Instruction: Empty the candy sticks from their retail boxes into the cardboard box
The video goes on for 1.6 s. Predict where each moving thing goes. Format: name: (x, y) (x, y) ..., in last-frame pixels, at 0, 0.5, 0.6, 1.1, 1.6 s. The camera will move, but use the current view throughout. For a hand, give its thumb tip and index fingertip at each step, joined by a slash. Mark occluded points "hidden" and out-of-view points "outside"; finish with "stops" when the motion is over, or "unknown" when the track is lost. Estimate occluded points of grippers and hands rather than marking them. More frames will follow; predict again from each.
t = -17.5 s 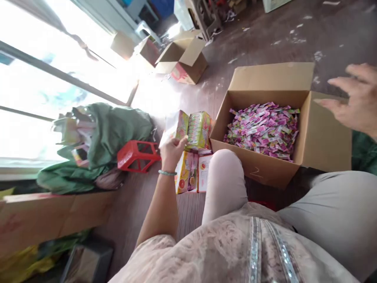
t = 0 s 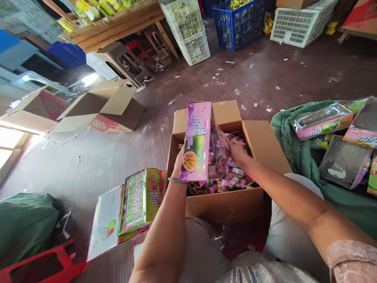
purple passion-fruit candy box: (203, 141) (183, 149) (188, 155) (205, 155) (193, 155)
bunch of purple candy sticks: (219, 153) (211, 153) (232, 165) stops
right hand: (220, 133)/(226, 144) (216, 138)/(223, 149) (215, 139)/(223, 150) (222, 137)/(225, 146) (214, 194)/(210, 173)

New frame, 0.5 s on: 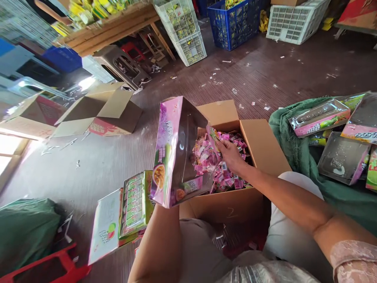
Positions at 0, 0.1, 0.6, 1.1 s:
purple passion-fruit candy box: (180, 152) (184, 157) (201, 156) (192, 155)
bunch of purple candy sticks: (206, 155) (228, 165) stops
right hand: (213, 138)/(220, 149) (212, 140)/(220, 150) (219, 137)/(222, 147) (212, 195)/(208, 174)

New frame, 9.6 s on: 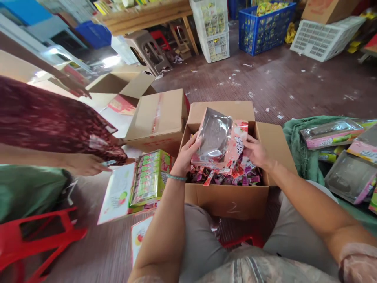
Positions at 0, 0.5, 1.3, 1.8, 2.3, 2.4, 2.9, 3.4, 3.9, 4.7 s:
peach-pink candy box: (220, 141) (247, 150) (183, 123) (179, 132) (202, 130) (211, 129) (267, 147) outside (336, 174) (316, 181)
left hand: (203, 141)/(203, 131) (220, 151)/(223, 135) (172, 135)/(169, 128) (168, 142)/(169, 139) (181, 142)/(181, 128) (192, 143)/(187, 126) (242, 160)/(237, 137) (239, 156)/(231, 154) (259, 163)/(247, 158) (304, 172)/(292, 162)

